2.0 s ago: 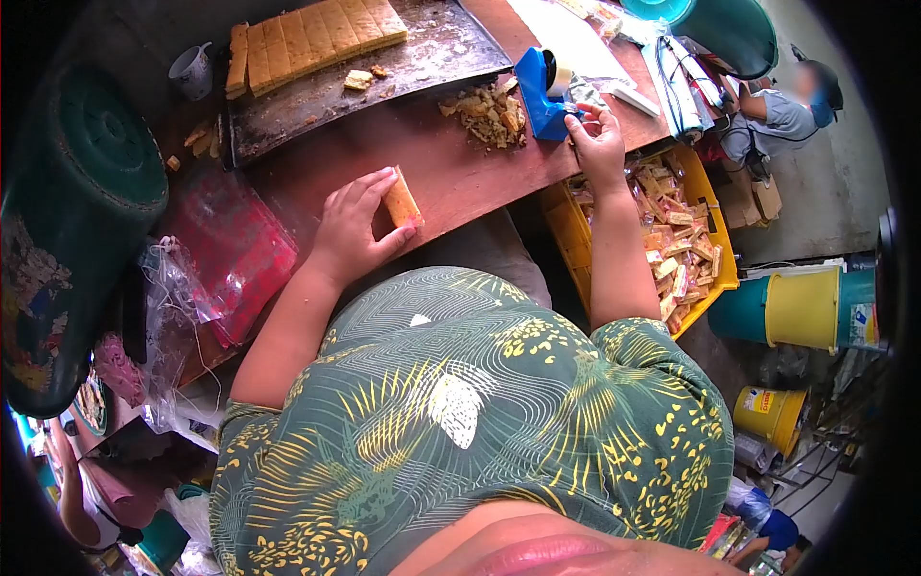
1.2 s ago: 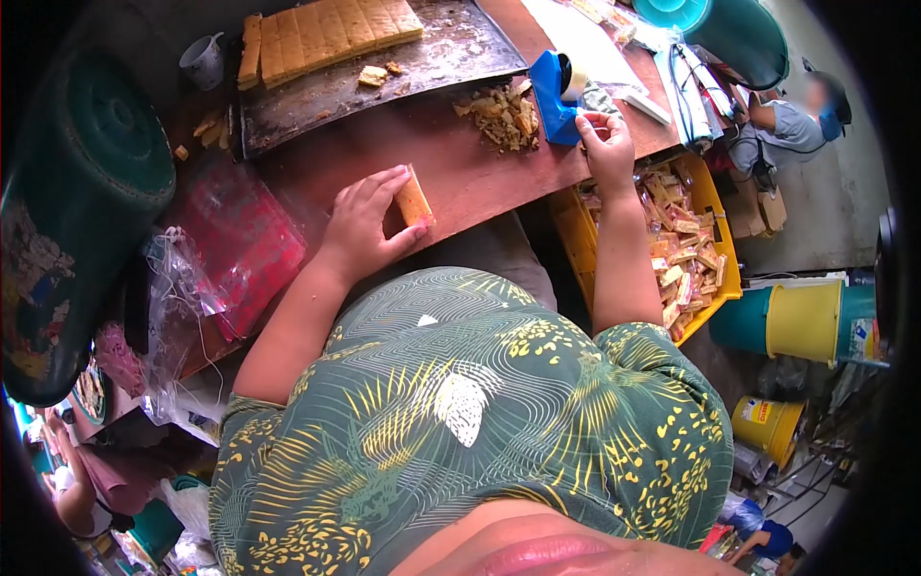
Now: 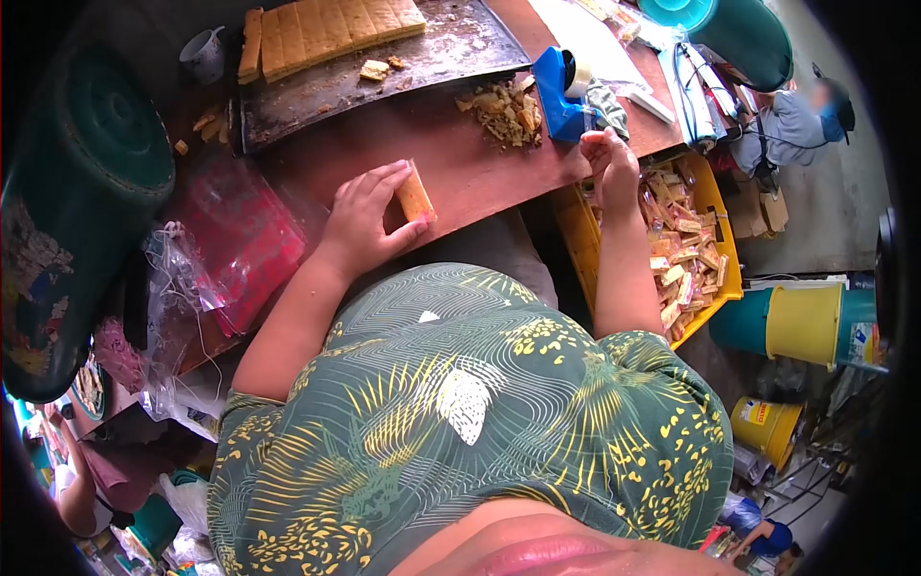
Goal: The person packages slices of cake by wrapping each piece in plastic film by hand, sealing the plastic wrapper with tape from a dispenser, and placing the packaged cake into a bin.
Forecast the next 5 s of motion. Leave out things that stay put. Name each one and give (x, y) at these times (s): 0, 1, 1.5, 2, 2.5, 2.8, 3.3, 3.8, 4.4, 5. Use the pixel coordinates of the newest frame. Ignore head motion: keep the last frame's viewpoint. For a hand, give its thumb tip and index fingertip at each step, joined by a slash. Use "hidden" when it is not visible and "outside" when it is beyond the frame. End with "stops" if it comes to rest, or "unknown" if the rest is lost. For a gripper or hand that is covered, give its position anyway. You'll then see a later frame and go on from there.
right hand: (599, 130)/(594, 130) (600, 110)/(594, 115) (591, 113)/(586, 121) (592, 123)/(586, 131) (591, 122)/(586, 132) (588, 123)/(583, 133) (584, 127)/(579, 135) (587, 127)/(583, 137) (588, 124)/(584, 133) (582, 129)/(578, 140)

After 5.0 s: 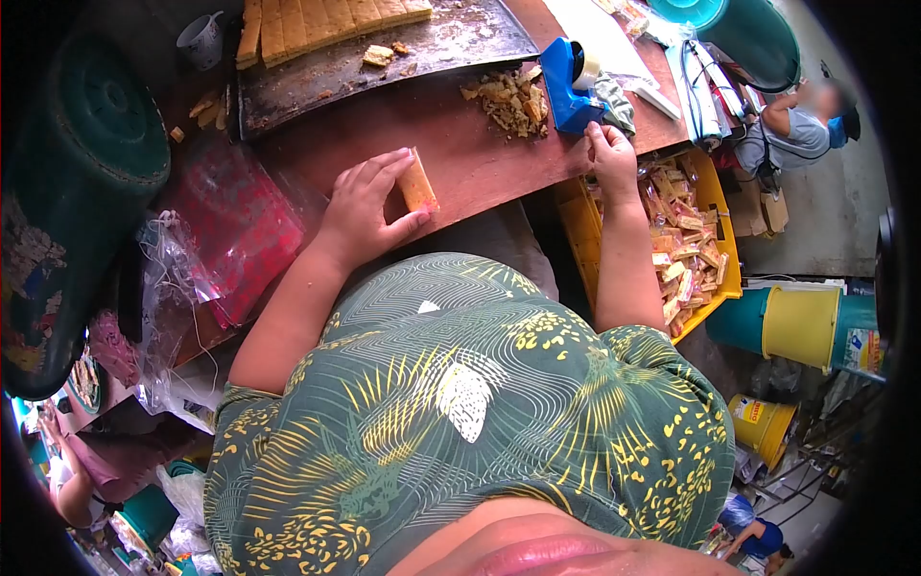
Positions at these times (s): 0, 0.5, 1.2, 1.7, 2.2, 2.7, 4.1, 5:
wrapped cake slice: (416, 184) (416, 184) (417, 184) (411, 181) (412, 178) (414, 181) outside hidden
left hand: (422, 214)/(409, 158) (423, 215)/(409, 158) (423, 214)/(409, 160) (419, 216)/(409, 162) (425, 208)/(407, 138) (427, 212)/(400, 130) (398, 155)/(390, 125) (396, 130)/(390, 101)
right hand: (589, 123)/(584, 133) (588, 122)/(585, 134) (581, 140)/(581, 149) (423, 203)/(421, 194) (419, 181)/(436, 168) (407, 157)/(428, 151) (617, 8)/outside outside

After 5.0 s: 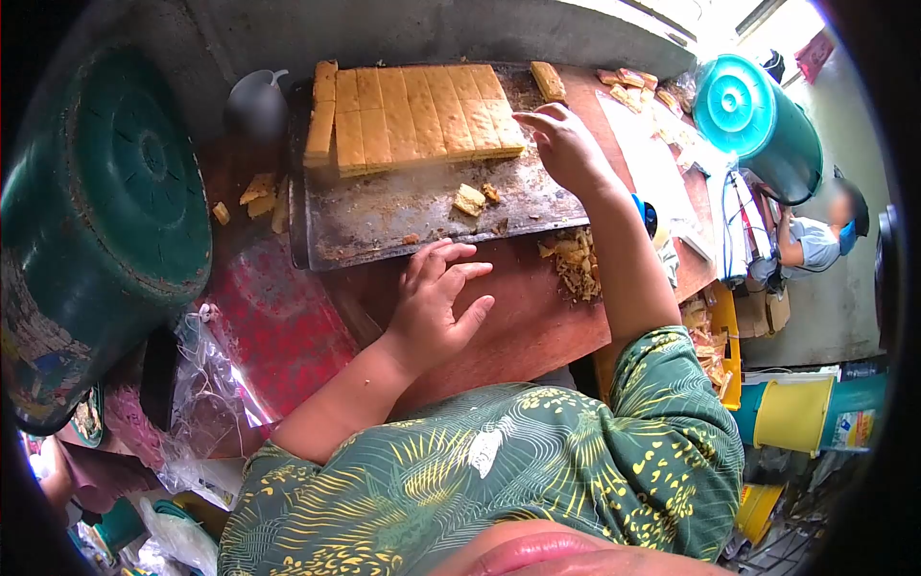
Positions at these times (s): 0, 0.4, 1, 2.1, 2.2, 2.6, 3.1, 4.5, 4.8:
yellow cake slice: (507, 127) (507, 127) (505, 127) (564, 129) (574, 144) (554, 272) (580, 306) (577, 324) (570, 321)
left hand: (483, 301)/(482, 270) (485, 303)/(485, 271) (487, 305)/(486, 273) (487, 309)/(486, 276) (484, 305)/(486, 276) (512, 317)/(495, 297) (528, 299)/(516, 284) (569, 381)/(575, 310) (401, 316)/(381, 280)
right hand: (538, 136)/(516, 120) (543, 136)/(525, 132) (518, 145)/(516, 117) (586, 134)/(558, 121) (598, 148)/(566, 134) (572, 283)/(552, 254) (596, 322)/(582, 283) (591, 336)/(576, 302) (579, 336)/(567, 300)

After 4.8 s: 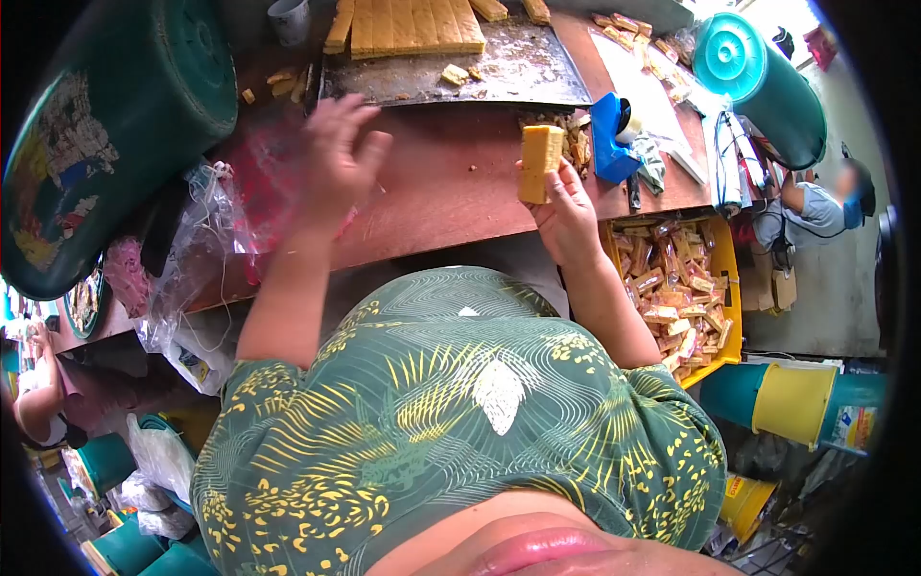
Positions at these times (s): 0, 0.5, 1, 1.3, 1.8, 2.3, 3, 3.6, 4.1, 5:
yellow cake slice: (540, 163) (529, 124) (543, 121) (536, 129) (533, 135) (530, 140) (432, 176) (441, 183) stops
clear plastic film sheet: hidden hidden hidden (298, 180) (304, 183) (444, 174) (440, 191) (444, 190) (445, 188) (454, 186)
left hand: (385, 138)/(372, 109) (312, 186)/(290, 180) (304, 187)/(297, 191) (306, 198)/(296, 200) (284, 176)/(291, 181) (469, 228)/(470, 201) (423, 219)/(401, 166) (427, 174)/(424, 169) (433, 131)/(423, 127) (456, 154)/(449, 150)
right hand: (548, 173)/(537, 149) (537, 142)/(547, 116) (550, 143)/(562, 121) (538, 160)/(554, 135) (533, 165)/(549, 139) (531, 166)/(551, 137) (454, 206)/(453, 159) (484, 249)/(469, 208) (476, 251)/(468, 215) (486, 201)/(489, 190)

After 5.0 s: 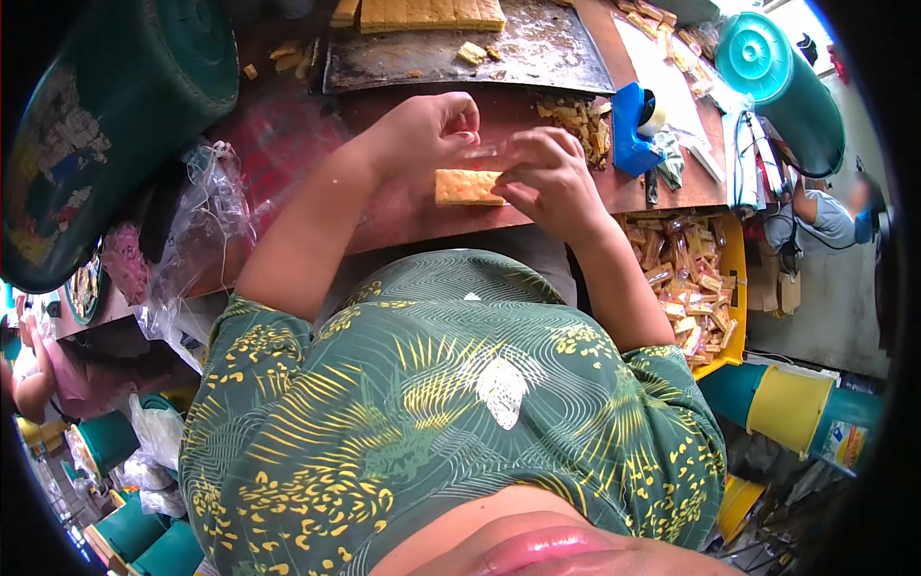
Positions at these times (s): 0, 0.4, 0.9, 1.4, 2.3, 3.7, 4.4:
yellow cake slice: (471, 187) (471, 187) (471, 187) (473, 188) (472, 169) (454, 191) (464, 175)
clear plastic film sheet: (469, 173) (466, 169) (470, 171) (477, 181) (480, 165) (458, 192) (465, 179)
left hand: (472, 139)/(465, 134) (463, 146)/(446, 109) (460, 126)/(454, 122) (471, 173)/(490, 139) (464, 178)/(460, 119) (412, 188)/(408, 175) (445, 195)/(434, 165)
right hand: (502, 191)/(507, 180) (501, 212)/(507, 200) (512, 202)/(518, 191) (498, 180)/(501, 162) (512, 174)/(510, 167) (506, 189)/(509, 181) (484, 233)/(496, 187)

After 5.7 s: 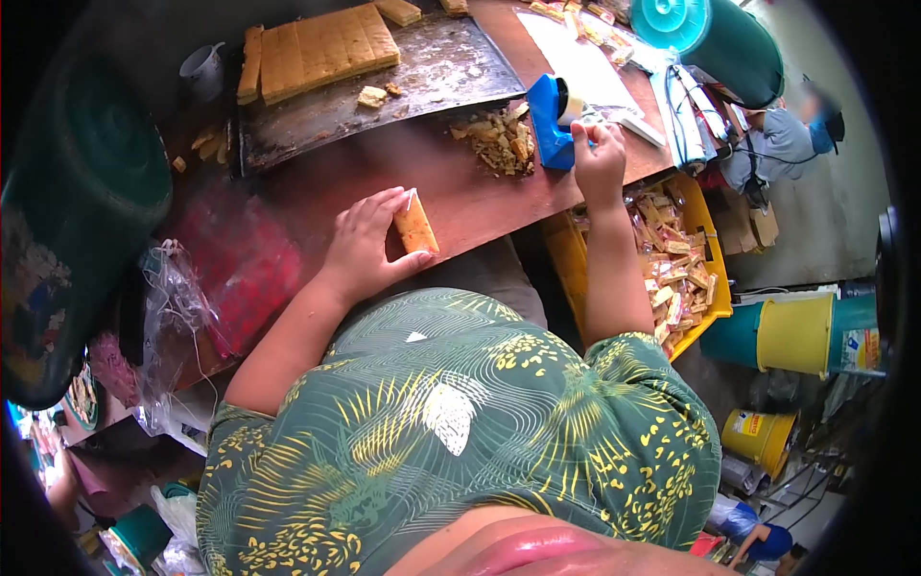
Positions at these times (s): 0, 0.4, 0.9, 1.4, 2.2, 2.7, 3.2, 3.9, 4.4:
wrapped cake slice: hidden hidden hidden hidden hidden hidden (639, 289) (638, 269) (550, 175)
left hand: (426, 259)/(405, 197) (420, 251)/(405, 195) (395, 247)/(405, 197) (405, 244)/(400, 214) (419, 260)/(405, 230) (414, 243)/(402, 214) (407, 237)/(404, 232) (398, 234)/(396, 230) (438, 242)/(428, 191)
right hand: (572, 125)/(580, 129) (491, 204)/(494, 205) (447, 184)/(466, 148) (572, 120)/(568, 129) (425, 248)/(452, 237) (624, 100)/(647, 93) (660, 264)/(669, 266) (654, 263)/(658, 266) (590, 184)/(595, 174)

